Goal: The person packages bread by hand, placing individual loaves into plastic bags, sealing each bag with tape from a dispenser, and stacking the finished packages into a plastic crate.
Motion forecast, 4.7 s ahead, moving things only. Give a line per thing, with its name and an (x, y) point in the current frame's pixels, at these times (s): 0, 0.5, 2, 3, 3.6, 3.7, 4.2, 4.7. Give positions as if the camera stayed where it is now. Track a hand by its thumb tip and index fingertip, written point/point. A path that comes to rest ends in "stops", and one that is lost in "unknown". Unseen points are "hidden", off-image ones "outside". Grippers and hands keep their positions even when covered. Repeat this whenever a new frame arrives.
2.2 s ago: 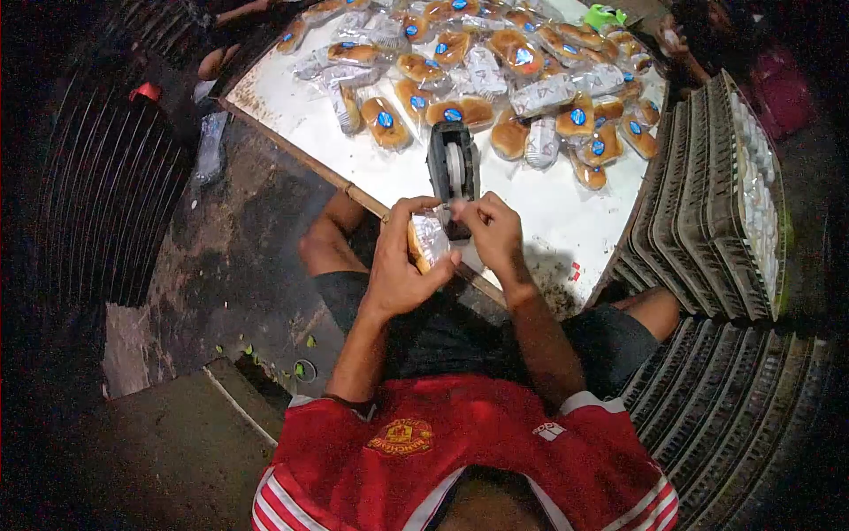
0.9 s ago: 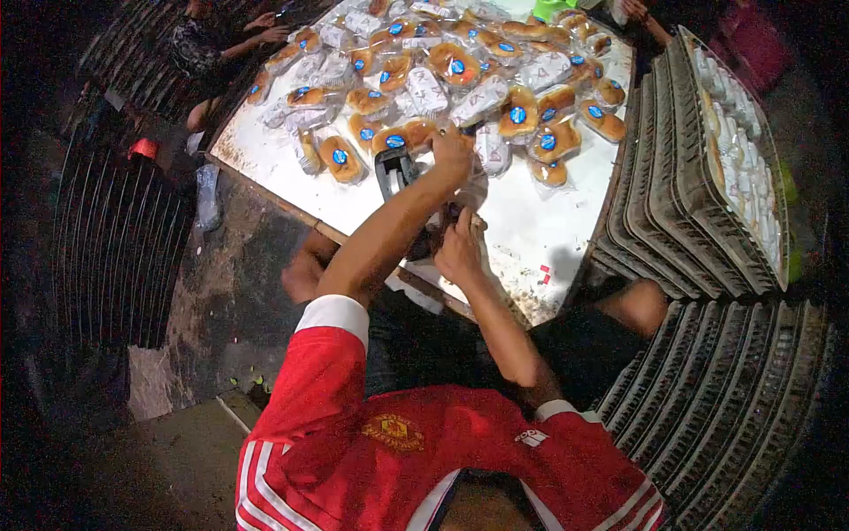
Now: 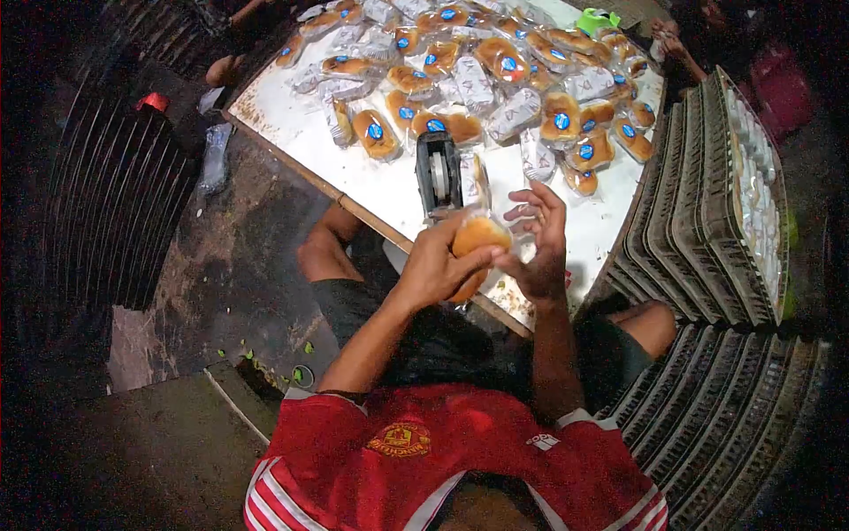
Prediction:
bread bun in clear plastic bag: (478, 250) (454, 301) (467, 272) (407, 246) (432, 258) (442, 266) (509, 171) (507, 185)
bread bun in clear plastic bag: (446, 126) (446, 126) (446, 126) (446, 126) (446, 126) (446, 126) (446, 126) (424, 104)
left hand: (497, 253)/(482, 222) (448, 277)/(461, 231) (472, 241)/(469, 236) (431, 264)/(415, 210) (443, 280)/(437, 224) (453, 291)/(452, 231) (433, 130)/(410, 118) (411, 101)/(389, 98)
right hand: (489, 254)/(531, 187) (477, 254)/(491, 256) (491, 232)/(491, 218) (437, 198)/(457, 204) (458, 278)/(473, 285) (456, 281)/(478, 278) (517, 184)/(527, 175) (502, 207)/(529, 182)

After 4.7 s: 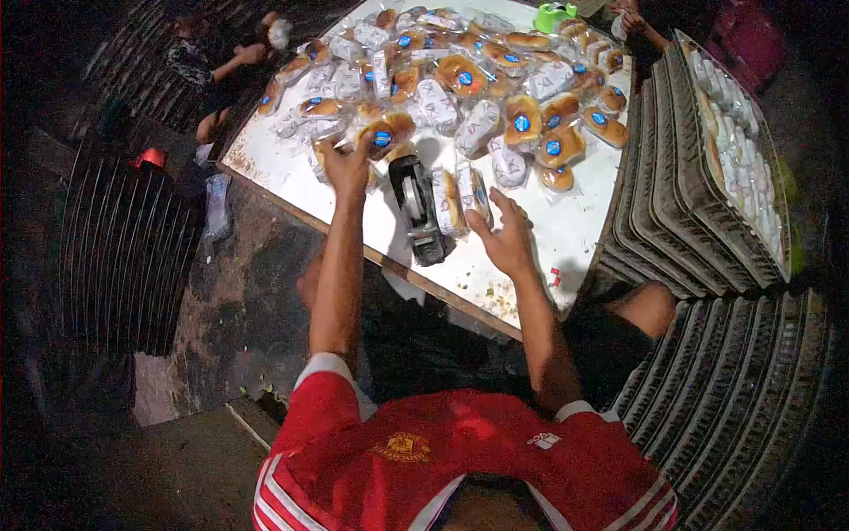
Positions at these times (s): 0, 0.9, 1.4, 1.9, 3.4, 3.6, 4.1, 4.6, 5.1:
bread bun in clear plastic bag: (385, 134) (423, 325) (410, 267) (448, 272) (376, 264) (378, 266) (425, 282) (565, 226) (493, 196)
bread bun in clear plastic bag: (507, 162) (507, 162) (507, 162) (507, 162) (507, 162) (507, 162) (507, 162) (513, 163) (460, 130)
left hand: (373, 134)/(355, 134) (427, 317)/(440, 271) (377, 206)/(388, 205) (463, 258)/(450, 236) (399, 276)/(376, 233) (399, 280)/(378, 237) (437, 298)/(442, 255) (527, 186)/(506, 164) (439, 126)/(453, 127)
right hand: (468, 217)/(495, 189) (442, 274)/(461, 270) (413, 290)/(438, 234) (464, 216)/(446, 219) (411, 223)/(423, 230) (425, 251)/(435, 258) (436, 287)/(438, 258) (565, 240)/(582, 223) (487, 225)/(502, 199)

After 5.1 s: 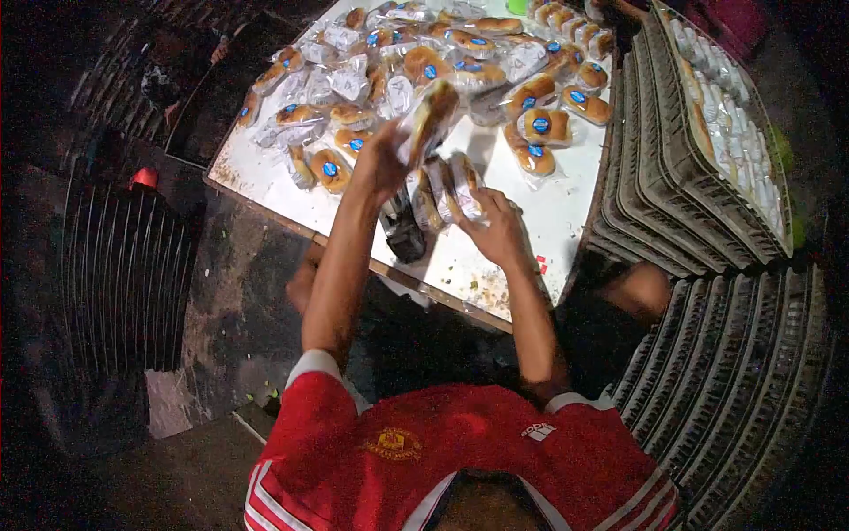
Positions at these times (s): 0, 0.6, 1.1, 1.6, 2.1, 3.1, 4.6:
bread bun in clear plastic bag: (426, 123) (418, 324) (392, 268) (412, 274) (416, 284) (349, 273) (491, 179)
bread bun in clear plastic bag: (416, 125) (416, 125) (416, 125) (416, 125) (416, 125) (416, 125) (412, 98)
left hand: (398, 124)/(415, 122) (420, 302)/(438, 282) (338, 215)/(351, 209) (397, 233)/(388, 217) (424, 260)/(423, 256) (372, 287)/(354, 239) (430, 110)/(404, 105)
right hand: (462, 218)/(476, 190) (429, 244)/(445, 241) (401, 274)/(405, 238) (416, 231)/(414, 232) (433, 237)/(433, 222) (386, 220)/(406, 221) (485, 198)/(507, 173)

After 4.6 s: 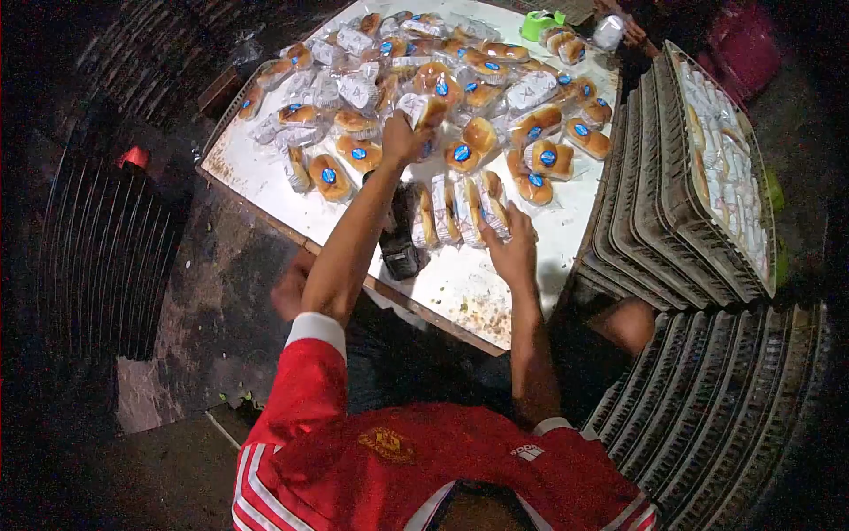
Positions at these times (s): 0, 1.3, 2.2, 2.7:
bread bun in clear plastic bag: (494, 206) (472, 207) stops
bread bun in clear plastic bag: (422, 114) (410, 316) (377, 305) (344, 281)
left hand: (439, 129)/(412, 120) (425, 277)/(424, 269) (386, 286)/(364, 249) (365, 291)/(345, 247)
right hand: (486, 224)/(509, 201) (427, 260)/(431, 241) (382, 305)/(383, 264) (383, 265)/(398, 269)

